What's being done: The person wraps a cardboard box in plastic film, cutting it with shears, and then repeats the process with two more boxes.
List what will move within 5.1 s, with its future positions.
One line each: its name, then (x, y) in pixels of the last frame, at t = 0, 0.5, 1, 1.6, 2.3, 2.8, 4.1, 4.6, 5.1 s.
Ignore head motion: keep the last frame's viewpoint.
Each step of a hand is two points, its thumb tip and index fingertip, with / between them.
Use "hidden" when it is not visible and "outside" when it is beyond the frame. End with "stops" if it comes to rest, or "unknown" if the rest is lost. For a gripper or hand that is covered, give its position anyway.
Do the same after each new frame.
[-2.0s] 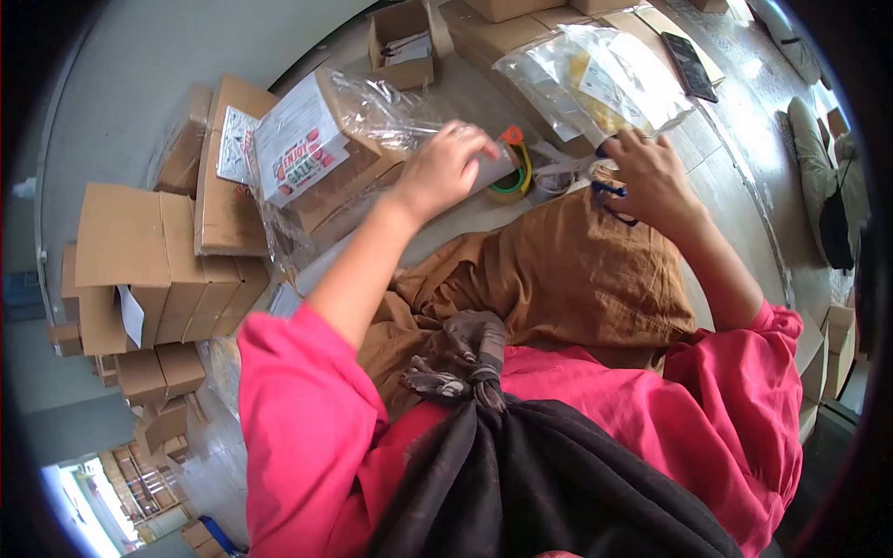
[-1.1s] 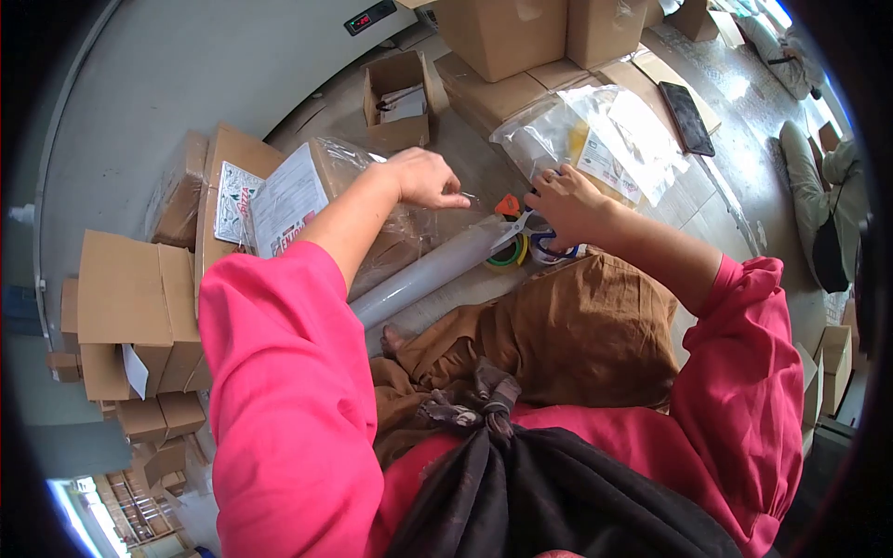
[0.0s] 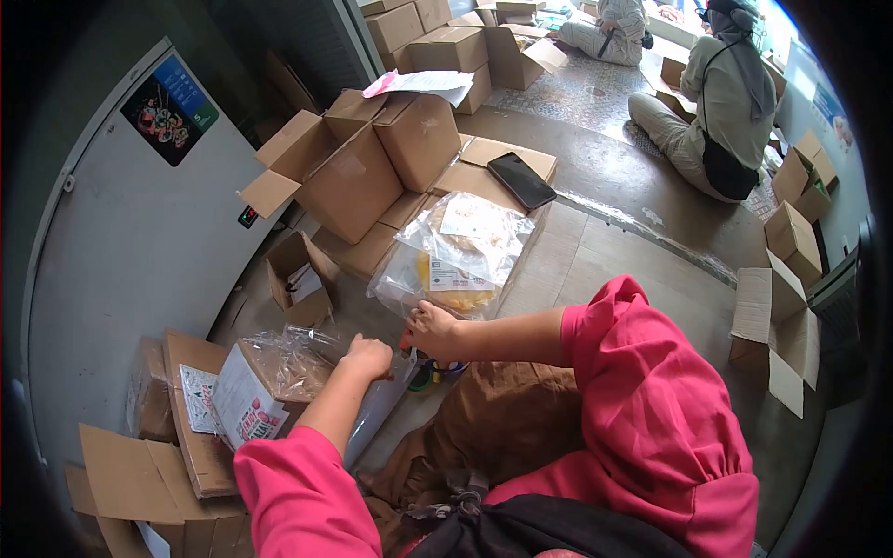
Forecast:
blue-handled shears: (424, 364) (418, 377) (418, 385) (419, 387) (425, 381) (422, 375) (316, 509) (406, 506) (395, 490)
roll of plastic film: (377, 406) (377, 406) (377, 406) (377, 406) (377, 406) (377, 406) (377, 406) (377, 406) (357, 442)
left hand: (387, 375)/(379, 364) (397, 377)/(394, 378) (396, 381)/(393, 378) (399, 386)/(395, 380) (398, 386)/(393, 383) (382, 382)/(377, 380) (262, 556)/(262, 550) (277, 518)/(255, 512) (290, 508)/(285, 501)
right hand: (445, 364)/(417, 337) (442, 381)/(408, 353) (429, 395)/(403, 370) (431, 400)/(401, 373) (442, 393)/(411, 367) (444, 390)/(411, 365) (311, 530)/(296, 507) (392, 522)/(379, 509) (380, 412)/(371, 397)

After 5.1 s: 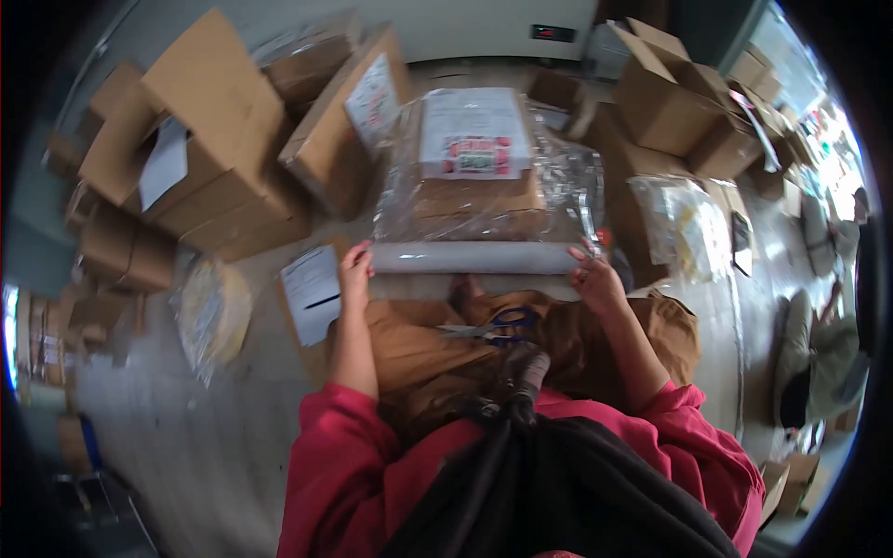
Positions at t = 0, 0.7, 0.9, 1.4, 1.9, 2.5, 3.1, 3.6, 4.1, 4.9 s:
roll of plastic film: (476, 258) (495, 277) stops
left hand: (370, 252)/(369, 241) (403, 194)/(409, 190) (359, 207)/(350, 199) (568, 198)/(541, 179) (557, 171)/(573, 147) (544, 184)/(557, 145) (540, 214)/(532, 207) (537, 218)/(528, 207) (563, 251)/(556, 251) (389, 281)/(393, 274)
right hand: (586, 260)/(580, 242) (583, 195)/(579, 194) (570, 204)/(567, 199) (578, 210)/(578, 206) (531, 155)/(536, 152) (569, 184)/(567, 182) (548, 208)/(550, 207) (574, 213)/(572, 212) (555, 191)/(550, 193) (554, 150)/(540, 149)

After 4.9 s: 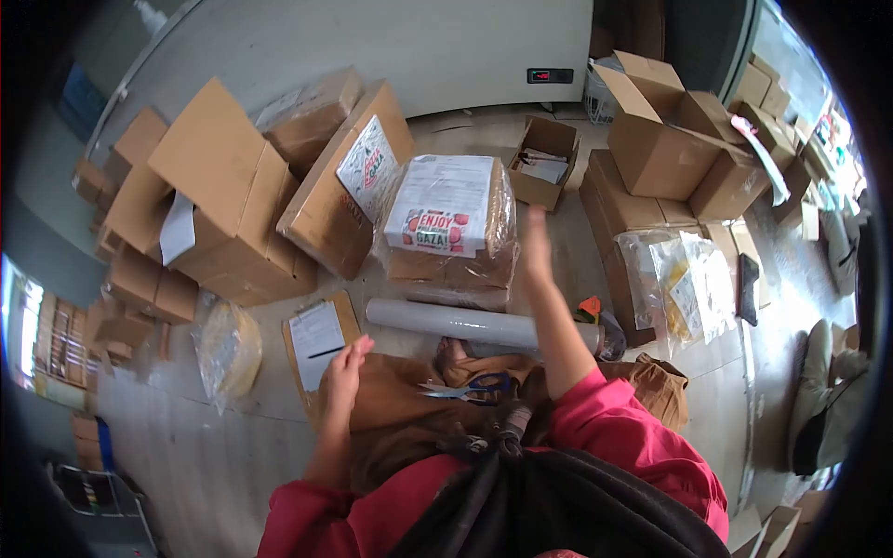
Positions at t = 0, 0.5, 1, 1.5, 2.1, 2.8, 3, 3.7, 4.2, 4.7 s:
film-wrapped cardboard box with white label: (451, 223) (455, 225) (455, 214) (465, 210) (471, 205) stops
left hand: (366, 348)/(372, 340) (390, 285)/(386, 276) (406, 294)/(412, 291) (374, 232)/(405, 239) (433, 297)/(387, 272) (446, 289)/(451, 295) (441, 262)/(455, 259) (424, 299)/(429, 296) (419, 281)/(419, 278) (445, 274)/(451, 274)
right hand: (528, 216)/(520, 213) (476, 274)/(506, 262) (556, 232)/(553, 231) (529, 218)/(521, 218) (501, 316)/(509, 316) (532, 278)/(540, 283) (492, 300)/(489, 291) (483, 272)/(466, 269) (485, 266)/(471, 257) (527, 266)/(531, 270)

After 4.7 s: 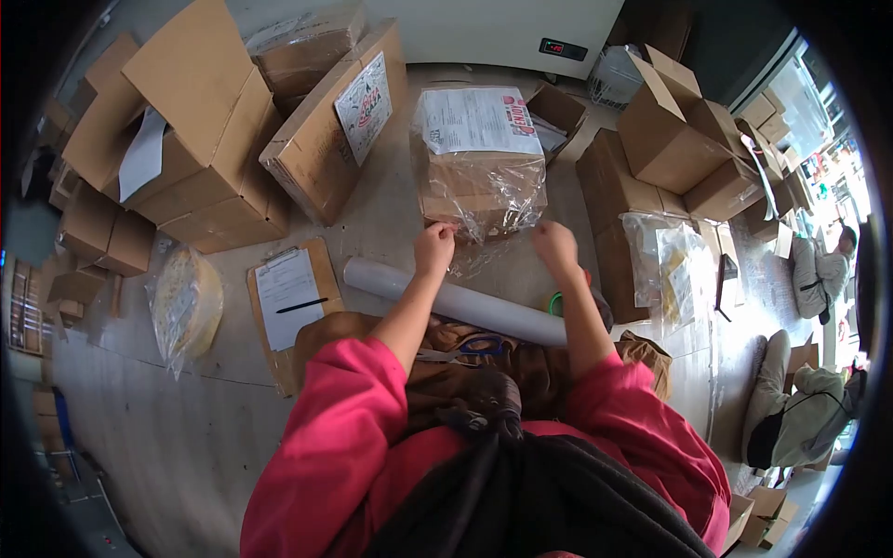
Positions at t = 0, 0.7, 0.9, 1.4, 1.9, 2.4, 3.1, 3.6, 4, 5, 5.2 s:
film-wrapped cardboard box with white label: (481, 158) (481, 158) (481, 158) (481, 158) (481, 158) (481, 158) (481, 158) (472, 189) (467, 212) stops
roll of plastic film: (466, 304) (466, 304) (466, 304) (466, 304) (466, 304) (466, 304) (466, 304) (466, 304) (468, 306) (476, 444) (437, 479)
left hand: (447, 227)/(452, 228) (445, 248)/(454, 241) (431, 253)/(436, 250) (449, 245)/(466, 229) (455, 251)/(467, 232) (466, 234)/(476, 231) (384, 206)/(394, 197) (395, 249)/(404, 246) (455, 309)/(463, 294) (430, 464)/(428, 442) (432, 494)/(437, 462)
right hand: (535, 229)/(537, 234) (488, 260)/(485, 258) (479, 271)/(473, 264) (500, 230)/(503, 230) (498, 234)/(493, 250) (486, 217)/(493, 225) (571, 181)/(562, 180) (545, 226)/(537, 221) (519, 290)/(523, 291) (496, 369)/(496, 351) (463, 361)/(452, 338)

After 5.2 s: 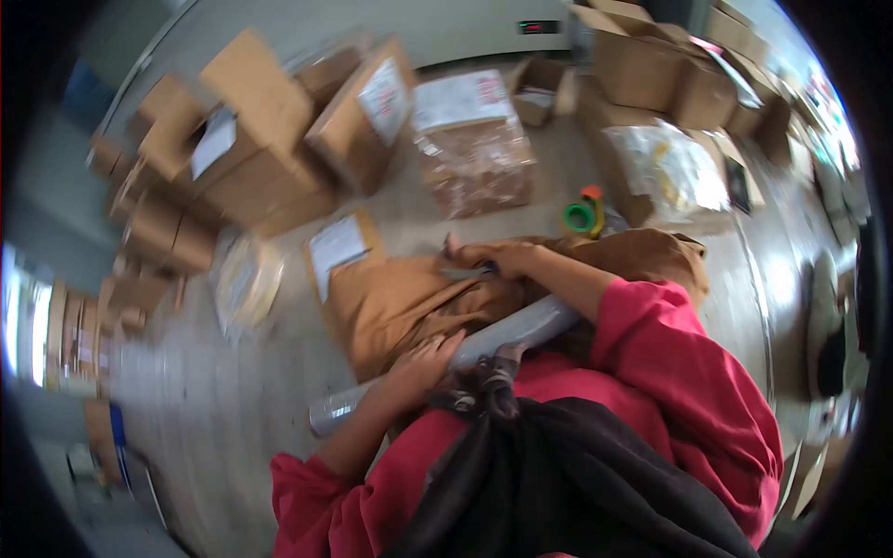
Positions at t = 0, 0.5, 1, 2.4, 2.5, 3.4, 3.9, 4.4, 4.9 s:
blue-handled shears: (481, 271) (533, 234) (707, 341) hidden hidden hidden hidden hidden hidden
roll of plastic film: (458, 357) (376, 418) (376, 418) (376, 418) (409, 296) (438, 260) (395, 261) (390, 255) (518, 269)
left hand: (452, 373)/(455, 335) (303, 306)/(306, 264) (398, 290)/(397, 289) (427, 238)/(424, 219) (413, 292)/(426, 279) (414, 287)/(423, 252) (385, 277)/(378, 258) (381, 255)/(380, 256) (390, 262)/(388, 260)
right hand: (486, 271)/(475, 254) (540, 253)/(537, 221) (700, 351)/(707, 354) (542, 227)/(531, 193) (535, 264)/(500, 230) (644, 256)/(640, 229) (570, 271)/(570, 234) (604, 219)/(596, 226) (550, 340)/(560, 337)

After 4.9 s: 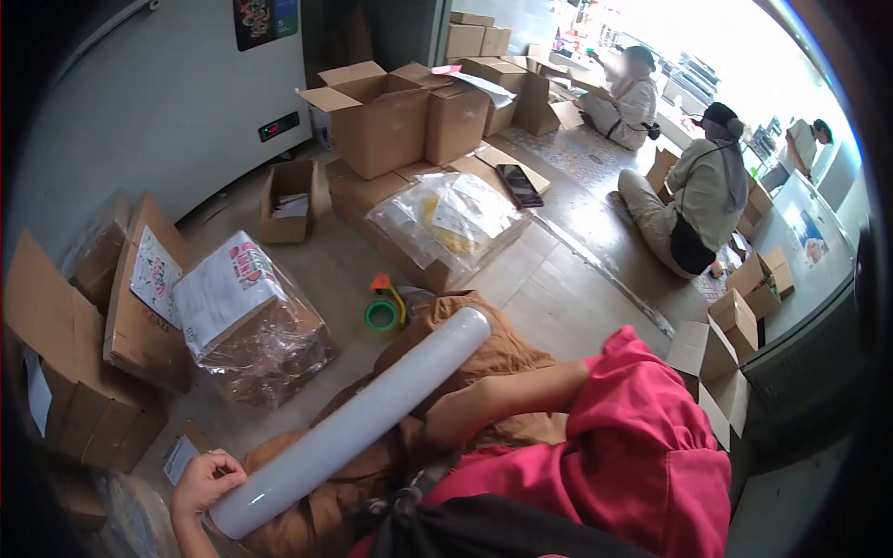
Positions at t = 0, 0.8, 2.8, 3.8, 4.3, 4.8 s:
roll of plastic film: (356, 424) (357, 409) (380, 425) (413, 486) stops
left hand: (243, 481)/(240, 479) (256, 483)/(242, 488) (257, 535)/(239, 544) unknown
right hand: (429, 460)/(436, 448) (259, 474)/(259, 461) (460, 410)/(446, 391) (790, 381)/(809, 354) unknown

